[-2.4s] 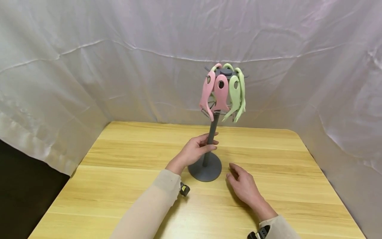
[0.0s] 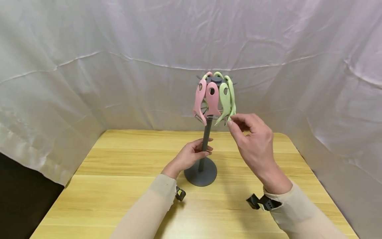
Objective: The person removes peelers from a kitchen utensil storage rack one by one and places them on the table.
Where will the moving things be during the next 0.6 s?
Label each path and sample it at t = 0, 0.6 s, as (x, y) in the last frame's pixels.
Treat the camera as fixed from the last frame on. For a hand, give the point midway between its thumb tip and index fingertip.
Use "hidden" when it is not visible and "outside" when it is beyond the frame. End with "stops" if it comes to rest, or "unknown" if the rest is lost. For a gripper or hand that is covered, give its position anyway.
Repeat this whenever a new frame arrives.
right hand: (231, 120) (229, 108)

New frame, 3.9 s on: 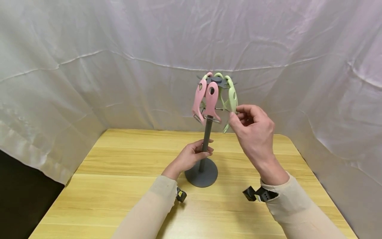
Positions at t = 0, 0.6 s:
light green peeler: (233, 110) (220, 118)
right hand: (234, 113) (224, 121)

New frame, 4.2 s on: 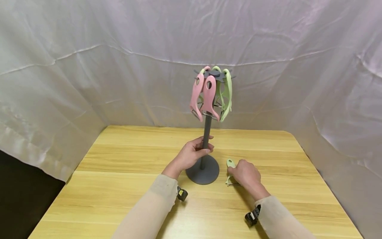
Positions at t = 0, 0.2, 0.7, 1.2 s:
right hand: (235, 174) (234, 173) (234, 173) (235, 164)

